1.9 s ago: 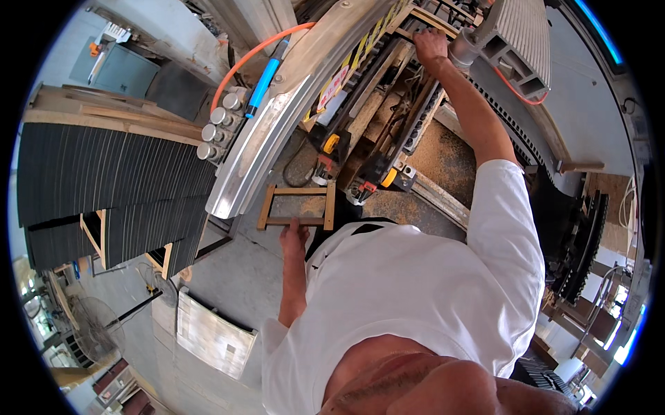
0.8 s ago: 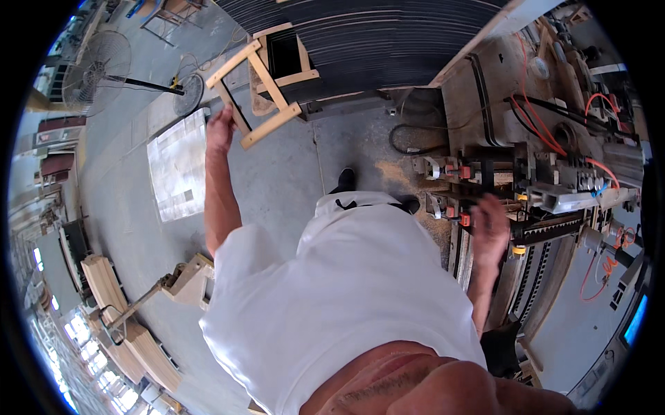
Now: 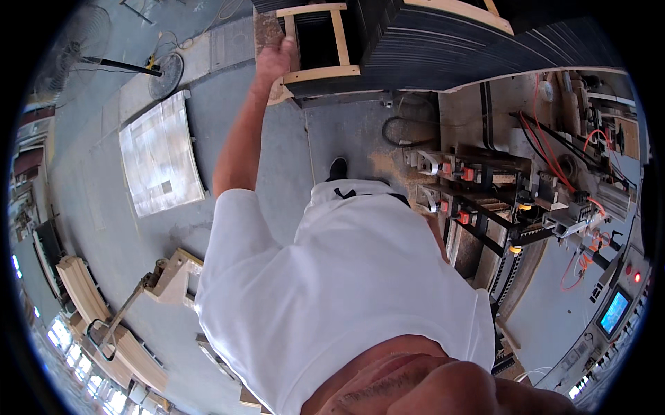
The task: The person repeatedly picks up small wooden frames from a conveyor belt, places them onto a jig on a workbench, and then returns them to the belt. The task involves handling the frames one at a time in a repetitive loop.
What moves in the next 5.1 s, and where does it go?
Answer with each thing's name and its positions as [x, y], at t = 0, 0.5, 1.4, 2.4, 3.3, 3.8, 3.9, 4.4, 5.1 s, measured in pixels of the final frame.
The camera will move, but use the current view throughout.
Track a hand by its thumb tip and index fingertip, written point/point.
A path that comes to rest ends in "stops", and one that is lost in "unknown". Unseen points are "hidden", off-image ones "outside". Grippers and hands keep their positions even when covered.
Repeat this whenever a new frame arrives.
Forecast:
small wooden frame with black edges: [315, 43] [324, 58] stops
small wooden frame with black edges: hidden hidden hidden [561, 206] [482, 205] [463, 185] [460, 184] [446, 184] [416, 161]
small wooden frame with black edges: hidden hidden [432, 361] [538, 286] [568, 210] [571, 208] [572, 208] [571, 205] [578, 209]
left hand: [287, 41]/[282, 43] [276, 55]/[285, 52] [412, 143]/[408, 143] [560, 202]/[558, 204] [467, 203]/[462, 204] [447, 188]/[444, 190] [444, 187]/[441, 189] [432, 189]/[428, 191] [392, 179]/[392, 175]
right hand: [415, 220]/[416, 219] [418, 213]/[418, 214] [425, 357]/[428, 360] [524, 293]/[531, 290] [557, 212]/[556, 211] [562, 207]/[562, 205] [563, 207]/[564, 204] [565, 207]/[565, 205] [573, 204]/[574, 202]

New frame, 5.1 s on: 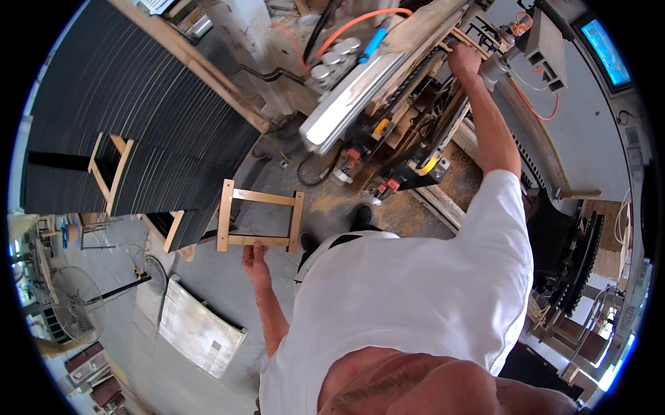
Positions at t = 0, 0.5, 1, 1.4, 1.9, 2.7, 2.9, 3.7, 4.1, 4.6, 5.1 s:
small wooden frame with black edges: [260, 217] [149, 255] [167, 208] [158, 211] [161, 216] stops
small wooden frame with black edges: [463, 46] hidden hidden hidden hidden hidden hidden [465, 71] [431, 115] [357, 175] [327, 185]
small wooden frame with black edges: hidden hidden hidden hidden hidden [478, 340] [477, 340] [519, 187] [480, 111] [460, 69] [467, 51]
left hand: [257, 244]/[259, 240] [143, 278]/[149, 277] [155, 220]/[156, 219] [186, 224]/[177, 213] [188, 224]/[179, 213] [217, 214]/[203, 201] [258, 215]/[252, 202] [465, 66]/[462, 73] [423, 124]/[424, 128] [342, 194]/[345, 196] [319, 202]/[323, 204]
right hand: [453, 50]/[453, 47] [315, 235]/[313, 227] [376, 247]/[378, 248] [353, 245]/[353, 246] [367, 247]/[367, 246] [469, 341]/[474, 345] [468, 336]/[477, 336] [502, 208]/[509, 198] [468, 129]/[468, 118] [453, 84]/[449, 82] [460, 63]/[456, 61]

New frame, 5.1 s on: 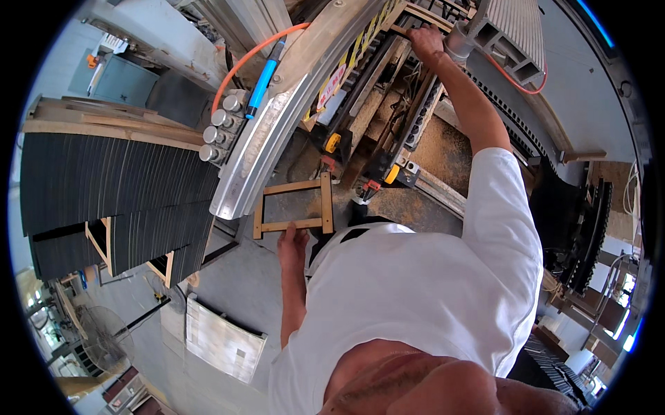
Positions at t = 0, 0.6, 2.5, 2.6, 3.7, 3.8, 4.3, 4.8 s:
small wooden frame with black edges: [294, 206] [296, 211] [149, 261] [156, 269] stops
small wooden frame with black edges: [422, 24] [422, 22] hidden hidden hidden hidden [425, 31] [404, 55]
small wooden frame with black edges: hidden hidden hidden hidden [501, 305] [513, 270] [499, 160] [465, 112]
left hand: [290, 225]/[295, 225] [297, 225]/[300, 227] [157, 265]/[156, 264] [162, 266]/[160, 264] [309, 217]/[310, 213] [318, 208]/[320, 204] [410, 65]/[410, 72] [409, 69]/[409, 73]
right hand: [416, 39]/[411, 37] [416, 36]/[412, 35] [358, 246]/[361, 245] [354, 246]/[356, 244] [479, 313]/[491, 310] [490, 286]/[501, 280] [485, 192]/[490, 182] [470, 149]/[470, 136]

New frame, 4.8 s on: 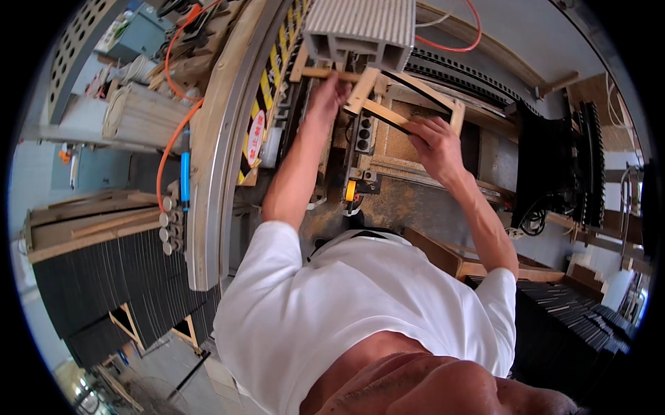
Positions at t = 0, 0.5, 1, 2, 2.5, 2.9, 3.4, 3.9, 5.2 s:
small wooden frame with black edges: [335, 64] [308, 208] [287, 226] [288, 236] [260, 269] [211, 337] [176, 307] [166, 326] [177, 325]
small wooden frame with black edges: [405, 104] [338, 63] [346, 28] [345, 27] [335, 28] hidden hidden hidden hidden
left hand: [348, 75]/[350, 78] [301, 228]/[307, 227] [286, 245]/[291, 245] [293, 248]/[295, 247] [273, 278]/[276, 274] [219, 353]/[221, 347] [172, 322]/[174, 319] [185, 316]/[179, 316] [302, 239]/[302, 233]
right hand: [422, 139]/[417, 127] [351, 86]/[337, 76] [352, 47]/[350, 48] [350, 41]/[345, 40] [345, 36]/[346, 32] [288, 222]/[279, 218] [355, 252]/[356, 246] [348, 260]/[351, 260] [491, 250]/[501, 244]

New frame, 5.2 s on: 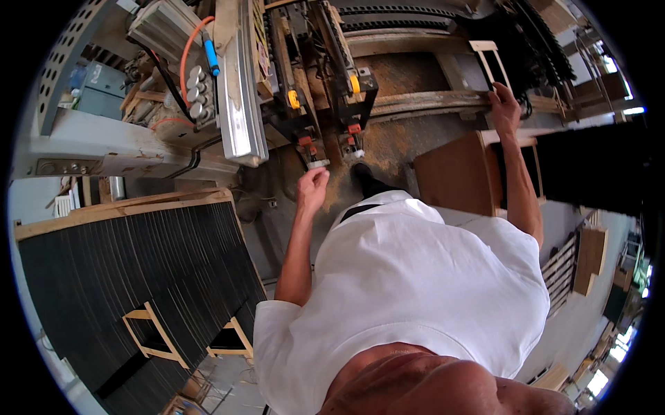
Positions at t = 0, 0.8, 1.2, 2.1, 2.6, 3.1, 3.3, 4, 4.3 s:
small wooden frame with black edges: hidden [284, 10] [312, 47] [304, 170] [311, 184] [321, 187] [318, 189] [287, 282] [264, 354]
small wooden frame with black edges: [490, 68] [416, 17] [349, 11] outside outside outside outside outside outside
left hand: [327, 173]/[324, 169] [281, 12]/[284, 14] [314, 66]/[320, 66] [309, 192]/[312, 187] [316, 198]/[318, 196] [327, 197]/[329, 196] [327, 199]/[329, 198] [305, 298]/[301, 293] [274, 374]/[273, 368]
right hand: [493, 94]/[498, 86] [433, 44]/[430, 35] [369, 31]/[362, 25] [294, 9]/[289, 9] [291, 2]/[283, 3] [289, 4]/[283, 5] [291, 2]/[286, 3] [280, 46]/[271, 42] [346, 186]/[334, 182]

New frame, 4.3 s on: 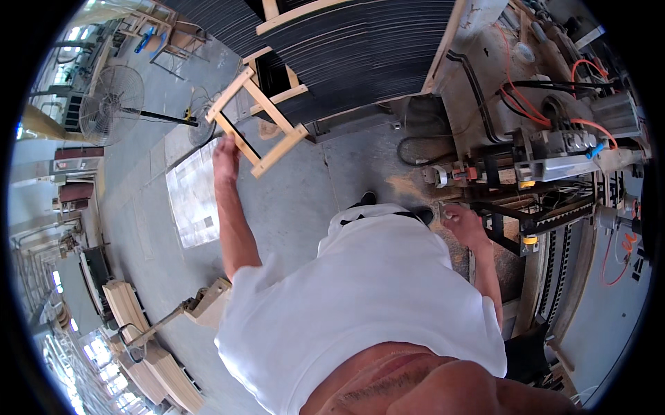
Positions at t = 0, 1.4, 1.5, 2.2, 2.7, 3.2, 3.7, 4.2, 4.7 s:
small wooden frame with black edges: [256, 121] [272, 74] [277, 72] [276, 83] stops
small wooden frame with black edges: [598, 192] [598, 192] [598, 192] [598, 192] [598, 192] [596, 190] [569, 206] [505, 201] [465, 178]
small wooden frame with black edges: hidden hidden hidden [429, 381] [497, 367] [565, 298] [586, 231] [593, 188] [600, 182]
left hand: [231, 135]/[238, 132] [298, 96]/[294, 77] [297, 98]/[291, 78] [426, 200]/[434, 193] [488, 208]/[489, 204] [588, 187]/[582, 189] [549, 204]/[546, 206] [472, 194]/[469, 199] [439, 179]/[438, 184]
right hand: [448, 222]/[450, 209] [425, 243]/[426, 243] [430, 246]/[430, 246] [426, 371]/[428, 376] [483, 362]/[488, 365] [545, 304]/[553, 302] [573, 237]/[578, 231] [584, 195]/[585, 186] [591, 188]/[591, 181]

